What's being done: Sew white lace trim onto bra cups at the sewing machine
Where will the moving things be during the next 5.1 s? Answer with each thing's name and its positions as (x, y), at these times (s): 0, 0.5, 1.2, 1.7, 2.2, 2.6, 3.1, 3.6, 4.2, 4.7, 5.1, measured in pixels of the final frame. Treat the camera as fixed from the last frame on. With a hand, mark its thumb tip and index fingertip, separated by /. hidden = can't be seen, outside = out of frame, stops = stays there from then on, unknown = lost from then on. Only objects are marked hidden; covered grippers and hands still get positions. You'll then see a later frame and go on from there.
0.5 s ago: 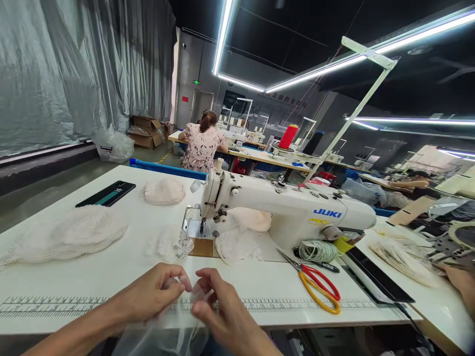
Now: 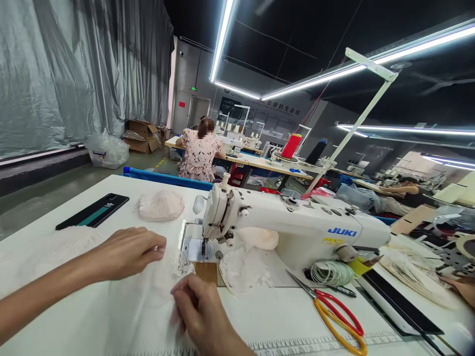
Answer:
white lace cup piece: (168, 271) (177, 282) (190, 304) (189, 291) (191, 289) (191, 291) (192, 291) (199, 286) (199, 279) (203, 275) (204, 278)
sheer mesh cup lining: (145, 302) (156, 283) (185, 299) (187, 286) (189, 285) (191, 286) (192, 289) (199, 284) (202, 274) (206, 274) (207, 277)
left hand: (162, 254)/(151, 264) (173, 244)/(169, 252) (191, 268)/(194, 272) (192, 256)/(189, 266) (189, 255)/(186, 266) (190, 256)/(186, 268) (185, 264)/(190, 267) (188, 268)/(197, 270) unknown
right hand: (178, 295)/(173, 303) (201, 277)/(199, 266) (195, 295)/(199, 288) (202, 278)/(203, 276) (209, 271)/(205, 266) (209, 271)/(202, 273) (208, 265)/(199, 271) (205, 276)/(207, 277) (209, 266)/(211, 258) (211, 283)/(215, 296) (219, 274)/(213, 283)

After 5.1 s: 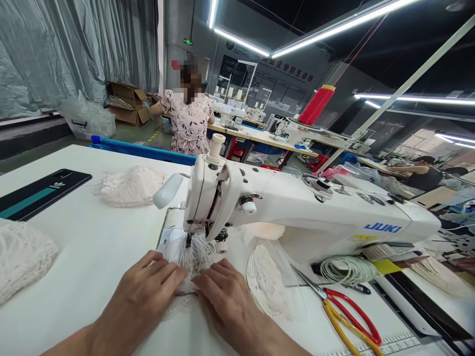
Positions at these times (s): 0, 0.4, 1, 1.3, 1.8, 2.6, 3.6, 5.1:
white lace cup piece: (187, 277) (189, 267) (185, 268) (185, 268) (183, 268) (182, 254) (180, 237) (180, 235)
sheer mesh cup lining: (186, 287) (188, 276) (184, 274) (183, 274) (182, 275) (178, 258) (174, 239) (174, 237)
left hand: (171, 272)/(185, 281) (178, 299)/(189, 299) (177, 308)/(190, 305) (176, 310)/(190, 305) (176, 319)/(189, 315) unknown
right hand: (203, 284)/(193, 294) (203, 298)/(198, 308) (200, 305)/(204, 317) (199, 306)/(203, 317) (200, 312)/(202, 324) (184, 307)/(195, 270) (191, 293)/(200, 267) (203, 258)/(197, 265)

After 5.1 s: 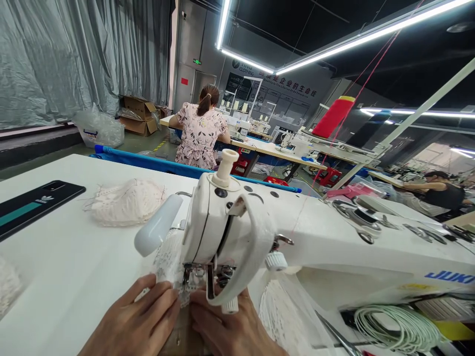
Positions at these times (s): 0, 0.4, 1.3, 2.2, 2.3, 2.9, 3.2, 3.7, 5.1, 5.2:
left hand: (167, 313)/(185, 304) (165, 298)/(182, 294) unknown
right hand: (201, 305)/(193, 315) (198, 306)/(192, 304) outside/(178, 338) unknown

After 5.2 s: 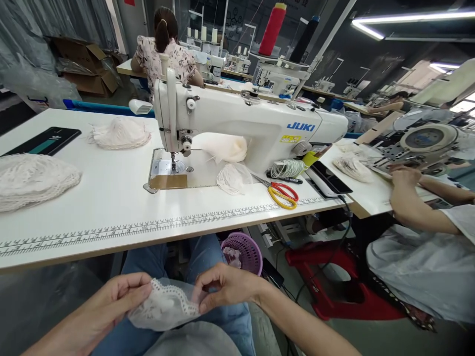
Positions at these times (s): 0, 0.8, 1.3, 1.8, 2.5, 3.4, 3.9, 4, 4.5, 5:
white lace cup piece: (164, 305) (169, 302) (167, 306) (170, 304) (166, 321) (159, 306) (155, 310) (155, 308) (158, 306) (159, 298)
sheer mesh cup lining: (168, 310) (171, 309) (167, 314) (171, 311) (164, 333) (159, 314) (155, 323) (155, 321) (158, 317) (157, 309)
left hand: (159, 283)/(159, 300) (164, 288)/(172, 293) (168, 297)/(170, 312) (172, 306)/(174, 311) (173, 310)/(168, 334) (157, 287)/(151, 307) (153, 278)/(135, 297) (151, 278)/(132, 296) (158, 280)/(142, 300) (169, 291)/(160, 303)
right hand: (204, 321)/(195, 310) (179, 313)/(185, 303) (171, 324)/(180, 305) (167, 315)/(184, 304) (169, 351)/(174, 313) (178, 317)/(178, 314) (182, 318)/(179, 313) (186, 319)/(180, 314) (168, 313)/(178, 308) (155, 312)/(177, 297)

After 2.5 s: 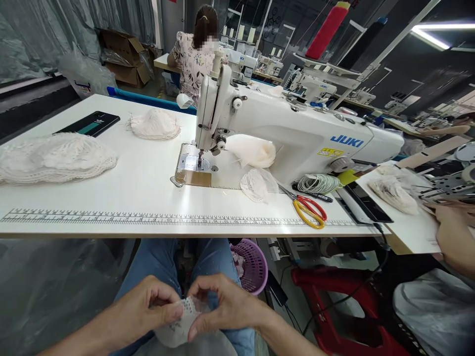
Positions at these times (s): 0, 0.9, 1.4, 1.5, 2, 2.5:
white lace cup piece: (182, 319) (177, 302) (174, 306) (174, 304) (177, 303) (178, 294)
sheer mesh cup lining: (179, 330) (177, 311) (174, 319) (174, 317) (177, 314) (176, 306)
left hand: (189, 309)/(181, 332) (178, 283)/(168, 301) (175, 273)/(155, 287) (174, 273)/(153, 285) (180, 277)/(161, 291) (188, 290)/(178, 299)
right hand: (186, 353)/(189, 312) (196, 320)/(193, 314) (202, 322)/(195, 314) (206, 326)/(196, 315) (189, 315)/(194, 309) (176, 310)/(193, 296)

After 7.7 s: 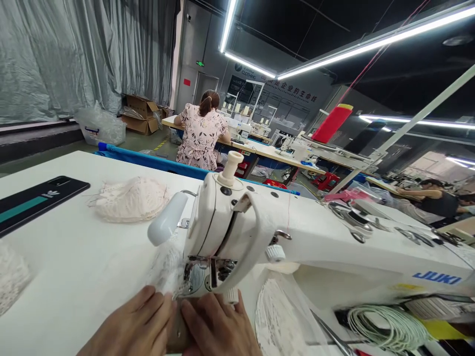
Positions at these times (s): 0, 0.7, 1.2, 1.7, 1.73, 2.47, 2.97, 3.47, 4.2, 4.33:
white lace cup piece: (168, 275) (164, 300) (181, 304) (175, 291) (175, 291) (175, 284) (173, 284) (174, 274) (171, 265) (172, 263)
sheer mesh cup lining: (145, 272) (155, 301) (175, 307) (164, 290) (165, 290) (153, 285) (145, 285) (147, 275) (152, 269) (150, 268)
left hand: (163, 319)/(178, 313) (172, 342)/(171, 325) (176, 318)/(178, 302) (178, 343)/(179, 319) (177, 343)/(177, 323) (184, 334)/(189, 312) (182, 348)/(186, 322) (181, 336)/(182, 318) (185, 340)/(182, 317) (185, 338)/(182, 319)
right hand: outside/(184, 301) outside/(180, 317) (177, 355)/(189, 301) outside/(188, 328) outside/(188, 328) outside/(200, 347) (197, 339)/(195, 336) outside/(190, 319) outside/(186, 309) outside/(186, 306)

